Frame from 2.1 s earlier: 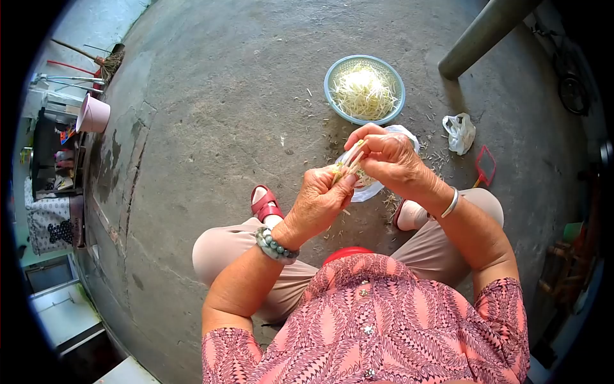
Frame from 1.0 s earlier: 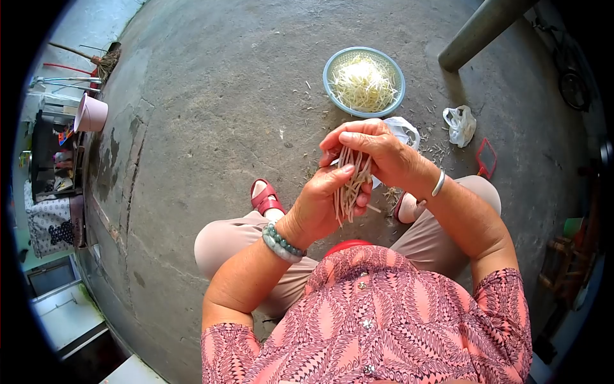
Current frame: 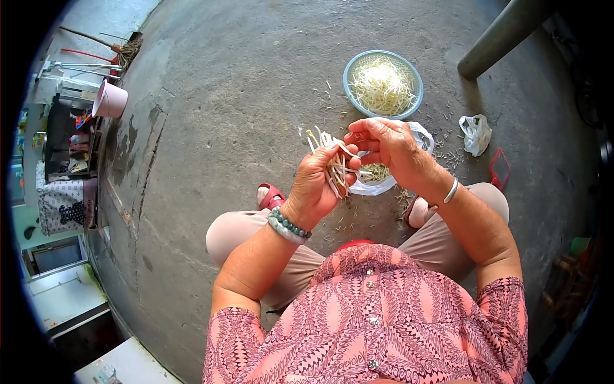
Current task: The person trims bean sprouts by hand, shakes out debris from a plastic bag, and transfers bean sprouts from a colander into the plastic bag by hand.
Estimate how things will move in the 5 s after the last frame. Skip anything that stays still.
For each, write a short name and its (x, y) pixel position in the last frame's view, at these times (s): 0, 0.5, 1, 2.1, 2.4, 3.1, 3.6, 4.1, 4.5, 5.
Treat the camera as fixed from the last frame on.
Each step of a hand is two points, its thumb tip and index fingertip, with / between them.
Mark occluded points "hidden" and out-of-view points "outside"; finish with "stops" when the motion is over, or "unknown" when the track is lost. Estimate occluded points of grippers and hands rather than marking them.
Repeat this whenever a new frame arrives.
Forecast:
handful of bean sprouts: (332, 159) (307, 160) (309, 167) (309, 158) (312, 154) (324, 165) (301, 154) (310, 154) (314, 158) (299, 156)
left hand: (332, 142)/(345, 144) (303, 141)/(313, 132) (309, 150)/(315, 147) (305, 143)/(314, 137) (312, 141)/(320, 136) (332, 144)/(341, 147) (301, 135)/(306, 135) (310, 138)/(316, 130) (314, 139)/(320, 136) (292, 133)/(302, 131)
right hand: (369, 119)/(352, 131) (342, 161)/(344, 174) (337, 155)/(341, 158) (329, 169)/(326, 160) (327, 170)/(324, 160) (341, 144)/(339, 134) (341, 169)/(340, 166) (327, 156)/(333, 152) (338, 142)/(340, 142) (332, 198)/(343, 191)

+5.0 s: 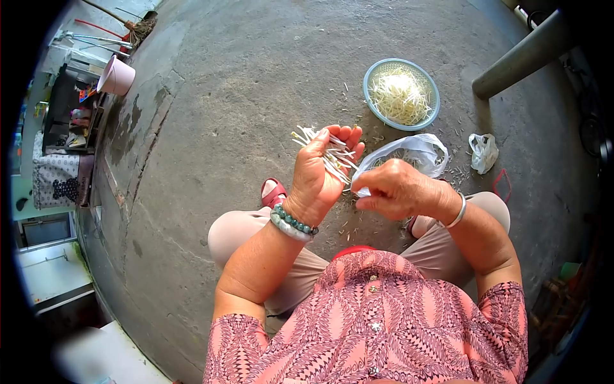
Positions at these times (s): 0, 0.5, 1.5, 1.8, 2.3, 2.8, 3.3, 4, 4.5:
handful of bean sprouts: (330, 155) (333, 155) (341, 158) (343, 159) (349, 156) (338, 157) stops
left hand: (325, 130)/(337, 129) (329, 134)/(344, 130) (328, 141)/(362, 128) (330, 143)/(364, 129) (340, 147)/(373, 134) (324, 139)/(354, 124) (333, 140)/(359, 126) (328, 138)/(354, 125) (329, 138)/(353, 124)
right hand: (362, 202)/(373, 195) (379, 149)/(379, 145) (376, 177)/(362, 152) (366, 183)/(359, 165) (355, 186)/(352, 179) (371, 198)/(377, 198) (364, 181)/(367, 182) (364, 184)/(369, 186) (365, 176)/(365, 176)

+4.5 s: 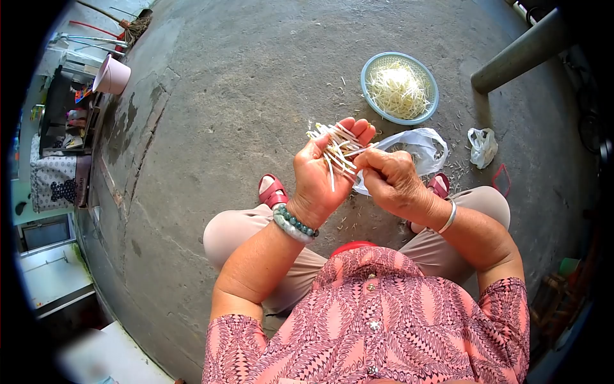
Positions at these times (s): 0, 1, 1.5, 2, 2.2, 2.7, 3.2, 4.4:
handful of bean sprouts: (338, 150) (341, 149) (339, 150) (331, 147) (330, 147) (347, 158) (359, 157) hidden
translucent white plastic bag: (409, 154) (409, 154) (409, 154) (409, 154) (409, 154) (409, 154) (409, 154) (424, 127)
left hand: (326, 133)/(351, 118) (330, 133)/(355, 121) (328, 134)/(349, 126) (316, 133)/(339, 118) (317, 135)/(342, 116) (336, 154)/(366, 129) (350, 148)/(378, 135) (398, 176)/(400, 170)
right hand: (364, 172)/(364, 172) (365, 167)/(367, 169) (368, 167)/(367, 172) (371, 205)/(372, 208) (368, 242)/(355, 225) (380, 238)/(378, 224) (470, 187)/(463, 171) (443, 126)/(435, 119)

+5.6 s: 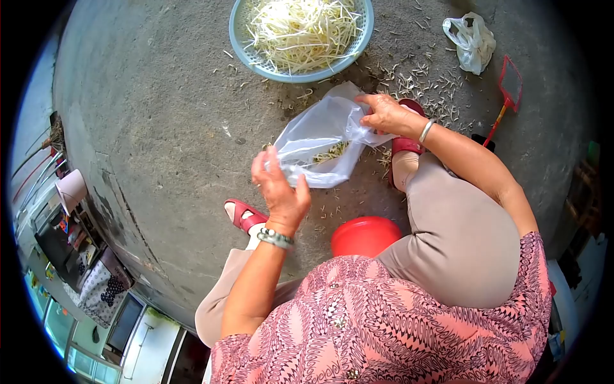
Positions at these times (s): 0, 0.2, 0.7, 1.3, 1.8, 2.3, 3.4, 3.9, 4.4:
translucent white plastic bag: (326, 139) (326, 142) (335, 126) (330, 130) (326, 132) (324, 140) (328, 134) (337, 131) (338, 135)
left hand: (290, 175)/(271, 148) (303, 182)/(293, 171) (306, 168)/(307, 157) (288, 167)/(291, 155) (338, 174)/(335, 146) (335, 140)/(338, 137) (343, 148)/(336, 134) (341, 142)/(341, 132) (320, 159)/(321, 150)
right hand: (368, 122)/(360, 108) (364, 126)/(356, 125) (377, 98)/(366, 103) (381, 100)/(376, 105) (367, 127)/(364, 97) (369, 149)/(346, 135) (373, 138)/(354, 123) (378, 138)/(359, 123) (376, 134)/(358, 121)

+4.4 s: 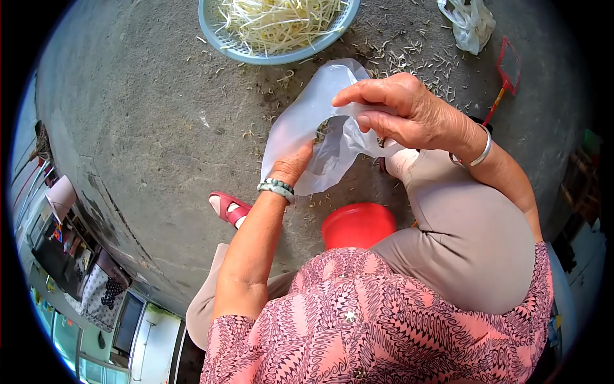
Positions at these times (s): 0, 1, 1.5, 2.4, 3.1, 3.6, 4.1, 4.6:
left hand: (305, 146)/(305, 135) (309, 143)/(303, 141) (323, 133)/(309, 133) (307, 128)/(304, 136) (315, 136)/(304, 132) (319, 135)/(308, 130) (310, 135)/(306, 133) (316, 133)/(307, 143)

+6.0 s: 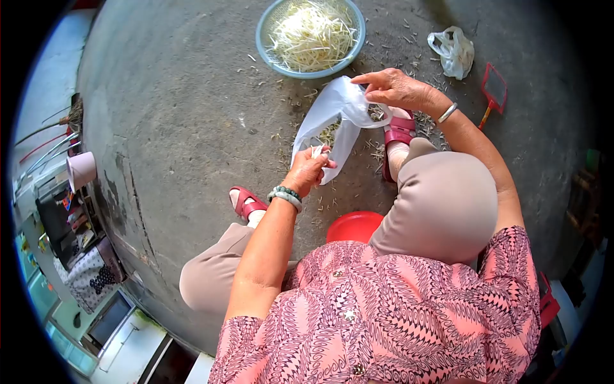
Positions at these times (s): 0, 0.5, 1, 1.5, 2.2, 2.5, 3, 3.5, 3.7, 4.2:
handful of bean sprouts: (319, 154) (259, 230) (251, 244) (248, 258) (242, 259) (221, 253) (210, 242) (198, 237) (199, 237) (211, 238)
left hand: (328, 154)/(330, 150) (250, 205)/(281, 199) (227, 218)/(262, 206) (236, 240)/(266, 240) (240, 246)/(258, 253) (204, 235)/(219, 223) (186, 226)/(197, 207) (176, 224)/(178, 202) (177, 224)/(178, 201) (186, 224)/(194, 201)
right hand: (369, 98)/(354, 83) (296, 184)/(280, 150) (238, 197)/(234, 182) (244, 236)/(240, 229) (239, 230)/(242, 228) (251, 205)/(248, 197) (219, 236)/(211, 238) (230, 248)/(201, 245) (228, 238)/(210, 240) (209, 239)/(190, 239)

